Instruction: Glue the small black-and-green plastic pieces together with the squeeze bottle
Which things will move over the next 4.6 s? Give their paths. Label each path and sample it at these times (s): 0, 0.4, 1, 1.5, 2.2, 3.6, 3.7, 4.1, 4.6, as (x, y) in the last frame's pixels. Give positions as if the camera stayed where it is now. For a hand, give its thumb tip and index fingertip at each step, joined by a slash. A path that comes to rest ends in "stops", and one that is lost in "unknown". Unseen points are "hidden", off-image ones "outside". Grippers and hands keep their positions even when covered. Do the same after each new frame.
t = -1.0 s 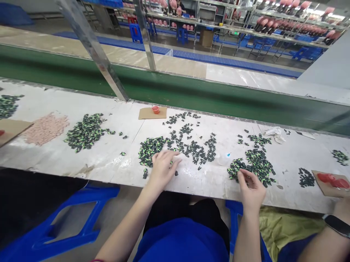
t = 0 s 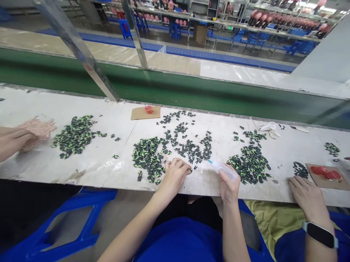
clear squeeze bottle with blue tip: (225, 171) (210, 172) (209, 172) (209, 171) (210, 172) (218, 163) stops
right hand: (219, 170)/(220, 166) (210, 167)/(208, 173) (208, 167)/(207, 175) (208, 167)/(207, 175) (209, 167)/(209, 174) (196, 166)/(194, 168) (199, 167)/(195, 168) (201, 170)/(194, 165) (192, 172)/(190, 165)

